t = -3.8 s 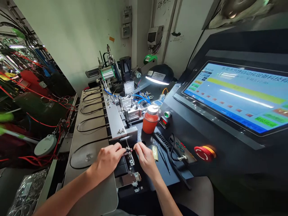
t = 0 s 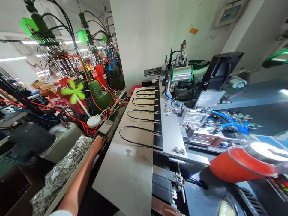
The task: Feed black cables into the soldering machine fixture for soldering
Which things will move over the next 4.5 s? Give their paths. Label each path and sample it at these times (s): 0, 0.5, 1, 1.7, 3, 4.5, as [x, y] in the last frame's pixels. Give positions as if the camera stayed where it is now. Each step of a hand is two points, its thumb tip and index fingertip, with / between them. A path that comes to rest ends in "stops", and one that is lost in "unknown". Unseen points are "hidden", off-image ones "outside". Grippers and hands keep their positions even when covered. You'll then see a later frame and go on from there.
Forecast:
black cable: hidden hidden [107, 151] [132, 161] [119, 152] [117, 147]

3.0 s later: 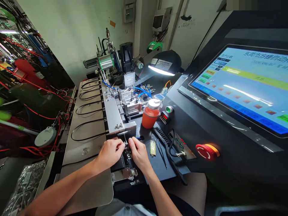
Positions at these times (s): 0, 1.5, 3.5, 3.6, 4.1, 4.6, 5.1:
black cable: [64, 166] [63, 161] hidden [74, 121] stops
black cable: hidden hidden [85, 143] [69, 155] [69, 151] [75, 159] [69, 155]
left hand: [123, 144]/[123, 150] [117, 146]/[117, 149] [109, 139]/[111, 140] [124, 149]/[126, 154] [131, 156]/[130, 160] [130, 152]/[128, 160] [122, 144]/[122, 151]
right hand: [130, 139]/[133, 148] [136, 146]/[129, 146] [144, 153]/[140, 158] [143, 154]/[139, 159] [135, 157]/[140, 167] [135, 151]/[132, 158] [142, 148]/[142, 157]

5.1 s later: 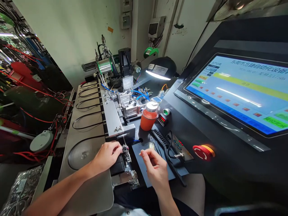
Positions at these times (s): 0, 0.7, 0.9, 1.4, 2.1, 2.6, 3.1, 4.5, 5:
left hand: [122, 147]/[121, 154] [122, 148]/[120, 154] [122, 147]/[121, 154] [121, 147]/[121, 154] [122, 148]/[121, 155] [122, 147]/[122, 154] [121, 147]/[121, 155] [121, 147]/[119, 155] [121, 148]/[123, 147]
right hand: [142, 150]/[141, 160] [135, 150]/[133, 156] [133, 150]/[128, 150] [132, 152]/[124, 148] [133, 151]/[126, 148] [133, 152]/[126, 148] [132, 152]/[125, 149] [130, 143]/[134, 152] [128, 141]/[132, 151]

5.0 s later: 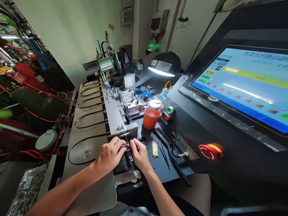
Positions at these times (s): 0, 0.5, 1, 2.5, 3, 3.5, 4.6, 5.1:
black cable: [69, 156] [67, 153] [70, 154] [73, 139] stops
black cable: hidden hidden hidden hidden hidden [55, 168] [64, 167] [52, 168]
left hand: [124, 146]/[126, 146] [125, 150]/[129, 148] [120, 149]/[118, 151] [69, 159]/[66, 162] [61, 160]/[59, 165] [61, 125]/[62, 129] [130, 152]/[129, 161] [124, 146]/[125, 153]
right hand: [131, 140]/[134, 150] [132, 140]/[136, 150] [140, 149]/[132, 147] unknown

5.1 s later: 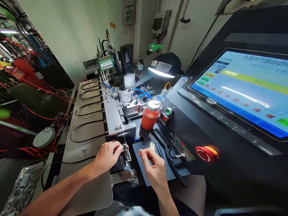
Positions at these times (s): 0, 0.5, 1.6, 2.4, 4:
black cable: [49, 166] [49, 165] [64, 153] [64, 153] hidden
left hand: [122, 146]/[123, 153] [122, 145]/[123, 152] [123, 151]/[127, 147] [116, 148]/[116, 150] unknown
right hand: [141, 150]/[140, 160] [133, 143]/[135, 153] [129, 141]/[132, 150] [136, 148]/[129, 145] unknown

